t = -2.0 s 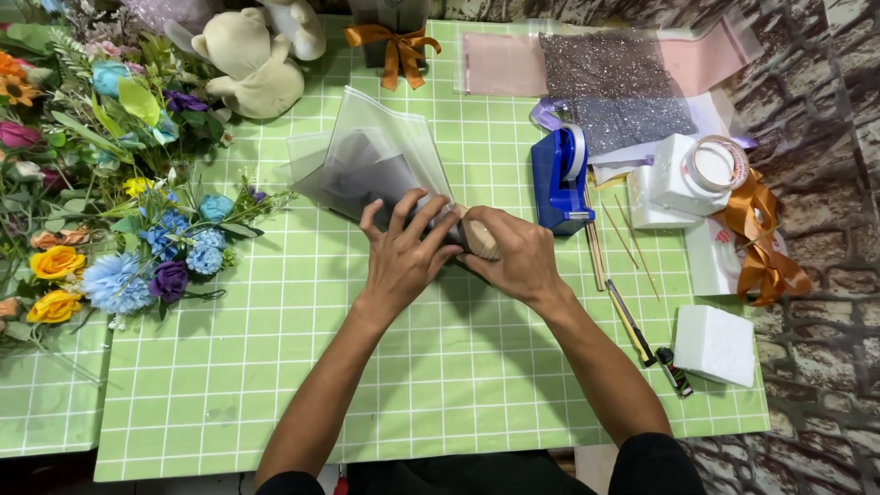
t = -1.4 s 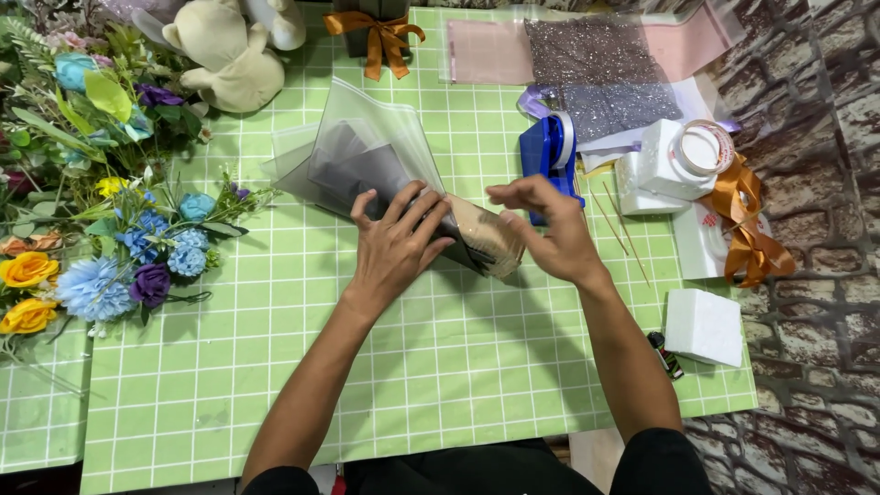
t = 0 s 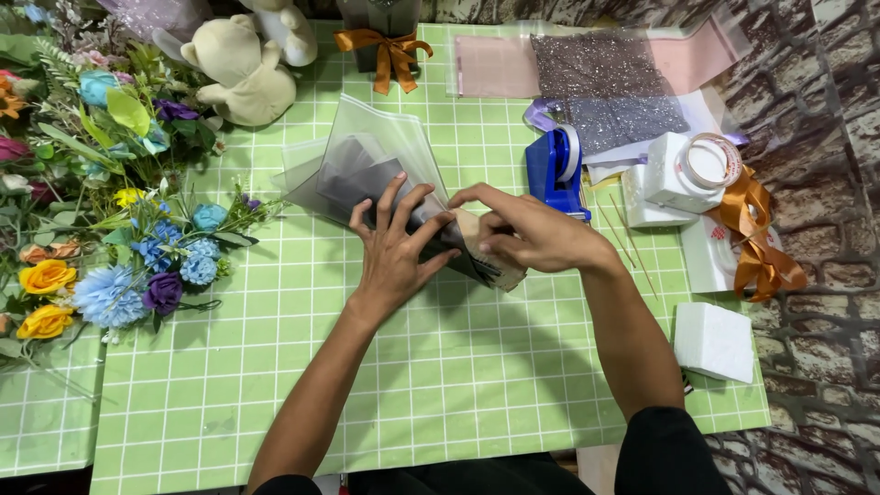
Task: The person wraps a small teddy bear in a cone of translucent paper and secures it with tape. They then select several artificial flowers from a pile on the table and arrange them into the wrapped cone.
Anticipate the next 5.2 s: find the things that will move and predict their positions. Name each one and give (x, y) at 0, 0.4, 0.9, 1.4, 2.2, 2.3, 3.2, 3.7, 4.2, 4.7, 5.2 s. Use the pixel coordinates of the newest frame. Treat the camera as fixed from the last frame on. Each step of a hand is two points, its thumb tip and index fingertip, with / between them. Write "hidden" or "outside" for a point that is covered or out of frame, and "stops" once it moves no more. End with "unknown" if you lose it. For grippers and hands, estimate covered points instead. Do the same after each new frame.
teddy bear bouquet wrapped in translucent grey paper: (396, 197) (395, 197) (396, 197) (397, 194) (398, 194) (399, 193) (385, 239) (390, 230) stops
left hand: (460, 247)/(449, 220) (459, 247)/(448, 220) (458, 248)/(450, 219) (459, 247)/(449, 218) (460, 246)/(451, 217) (461, 245)/(453, 216) (453, 256)/(439, 233) (459, 244)/(462, 218) (457, 241)/(458, 227) (465, 250)/(456, 238) (472, 271)/(453, 245)
right hand: (487, 243)/(457, 213) (458, 234)/(450, 210) (459, 238)/(477, 201) (471, 254)/(460, 231) (477, 271)/(477, 222) (474, 272)/(477, 218) (469, 271)/(465, 229) (469, 257)/(466, 219) (481, 257)/(474, 243) (489, 273)/(486, 263) (602, 185)/(598, 184)

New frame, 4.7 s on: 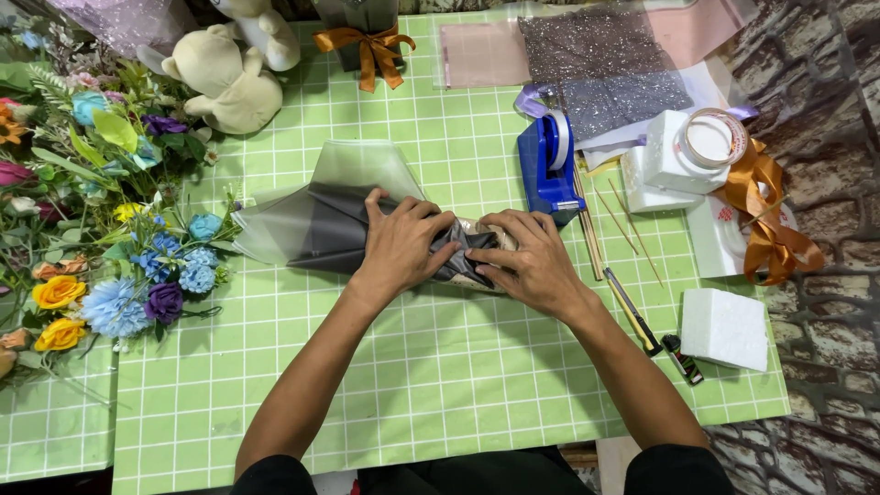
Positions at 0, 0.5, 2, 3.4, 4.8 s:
left hand: (454, 245)/(444, 233) (460, 266)/(440, 240) (457, 267)/(443, 240) (459, 266)/(440, 238) (455, 293)/(446, 232)
right hand: (477, 268)/(474, 257) (592, 170)/(588, 169) (455, 249)/(462, 257) (486, 215)/(471, 208) (579, 168)/(592, 165)

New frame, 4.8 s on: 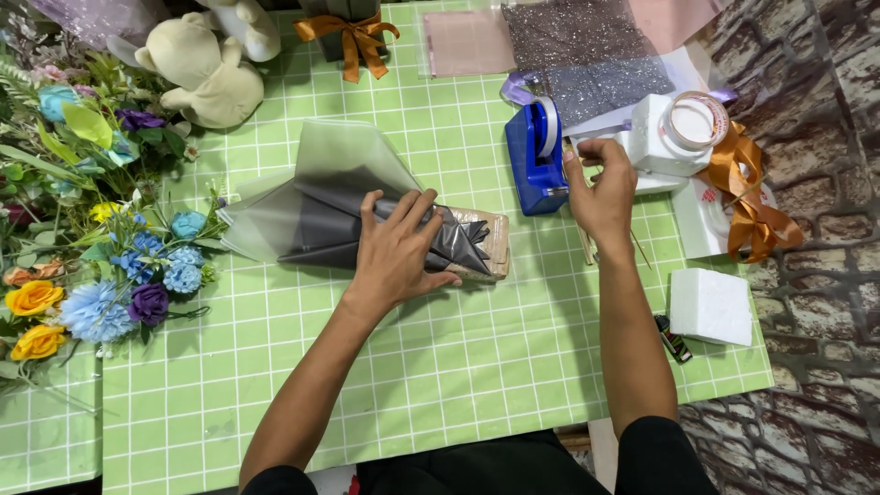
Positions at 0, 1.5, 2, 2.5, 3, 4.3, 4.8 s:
teddy bear bouquet wrapped in translucent grey paper: (360, 216) (353, 218) (353, 219) (356, 217) (358, 216) (363, 216) (357, 167)
left hand: (450, 281)/(439, 220) (432, 269)/(430, 255) (432, 269)/(429, 255) (432, 270)/(430, 255) (434, 269)/(432, 253) (448, 303)/(438, 296) (433, 283)/(411, 253)
right hand: (569, 152)/(581, 149) (458, 247)/(453, 206) (443, 254)/(462, 236) (456, 270)/(462, 258) (454, 272)/(454, 269) (465, 290)/(466, 203) (431, 268)/(473, 223)

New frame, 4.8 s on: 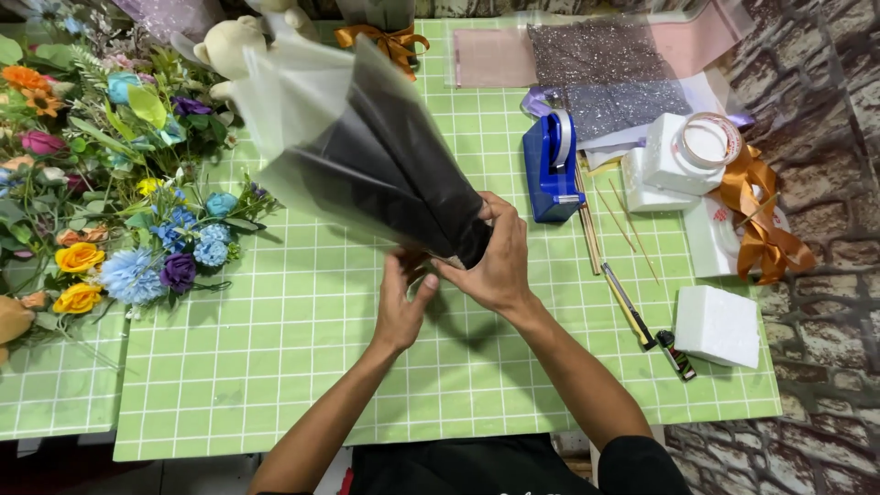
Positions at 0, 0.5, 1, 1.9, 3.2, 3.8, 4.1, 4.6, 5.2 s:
teddy bear bouquet wrapped in translucent grey paper: (378, 158) (387, 160) (394, 159) (381, 163) (451, 155) (425, 168) (412, 166) (429, 157) (463, 166)
left hand: (439, 272)/(421, 245) (403, 248)/(406, 233) (430, 274)/(403, 225) (404, 236)/(381, 212) (429, 219)/(410, 206) (428, 227)/(439, 214) (419, 228)/(424, 207) (452, 238)/(427, 206) (461, 255)/(435, 226)
right hand: (439, 260)/(481, 218) (451, 269)/(472, 228) (446, 269)/(478, 237) (432, 273)/(446, 224) (472, 202)/(452, 200) (459, 228)/(450, 176) (442, 242)/(438, 199) (449, 226)/(450, 189) (432, 243)/(414, 204)

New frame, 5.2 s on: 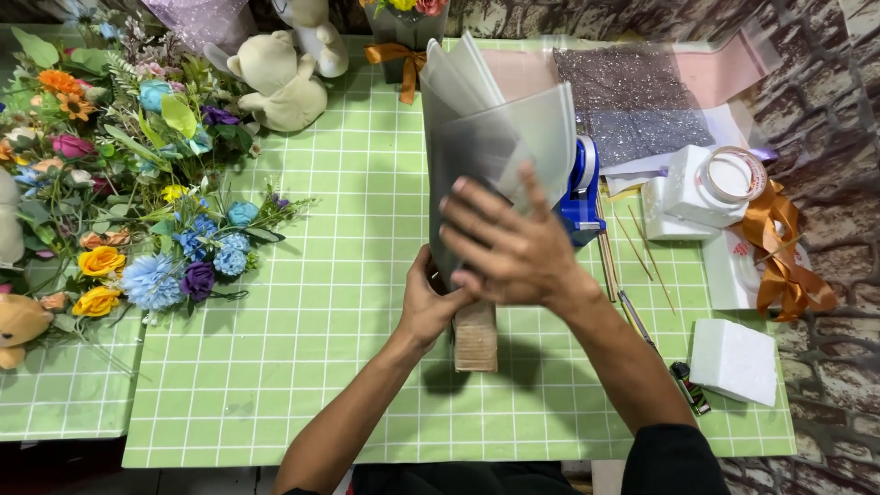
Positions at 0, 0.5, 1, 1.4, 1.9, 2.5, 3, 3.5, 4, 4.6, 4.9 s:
teddy bear bouquet wrapped in translucent grey paper: (488, 193) (452, 185) (449, 184) (473, 179) (491, 178) (502, 175) (483, 169) (489, 169) (490, 159) stops
left hand: (483, 282)/(457, 248) (466, 253)/(449, 236) (464, 253)/(446, 240) (485, 268)/(458, 232) (501, 280)/(455, 237) (481, 277)/(464, 236) (467, 263)/(446, 234) (476, 266)/(443, 231) (473, 267)/(453, 230) (480, 278)/(450, 232) (480, 279)/(448, 231)
right hand: (458, 271)/(440, 231) (587, 206)/(591, 211) (593, 242)/(594, 248) (497, 294)/(553, 188) (482, 246)/(538, 198) (493, 241)/(542, 193) (530, 260)/(532, 254) (491, 253)/(508, 230) (502, 245)/(532, 230) (484, 257)/(499, 231) (488, 249)/(493, 233)

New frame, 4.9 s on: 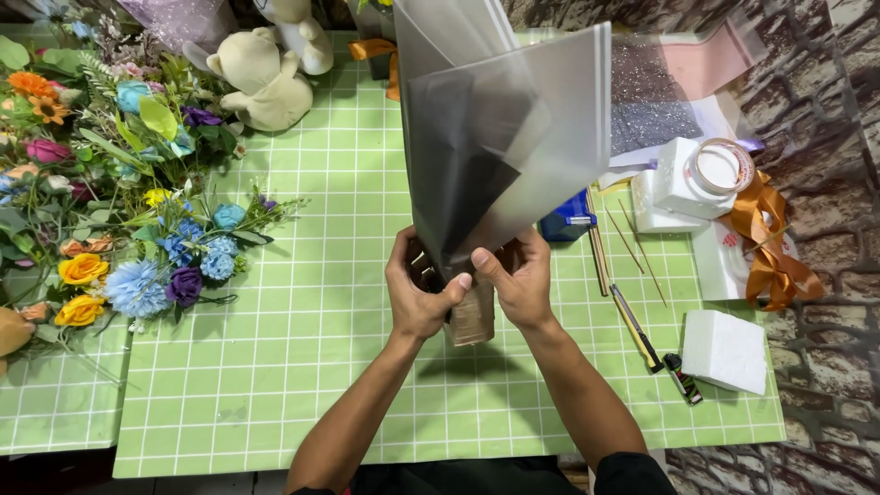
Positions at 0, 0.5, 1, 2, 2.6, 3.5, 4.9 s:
teddy bear bouquet wrapped in translucent grey paper: (478, 158) (497, 165) (465, 178) (412, 169) (428, 154) (396, 156) (396, 155)
left hand: (469, 279)/(436, 230) (479, 280)/(438, 228) (421, 265)/(461, 239) (402, 254)/(454, 232) (484, 247)/(427, 200) (466, 218)/(429, 193) (446, 226)/(426, 190)
right hand: (477, 247)/(482, 231) (474, 249)/(474, 247) (517, 221)/(516, 215) (509, 243)/(492, 222) (468, 239)/(483, 203) (461, 257)/(479, 217) (551, 245)/(545, 237)

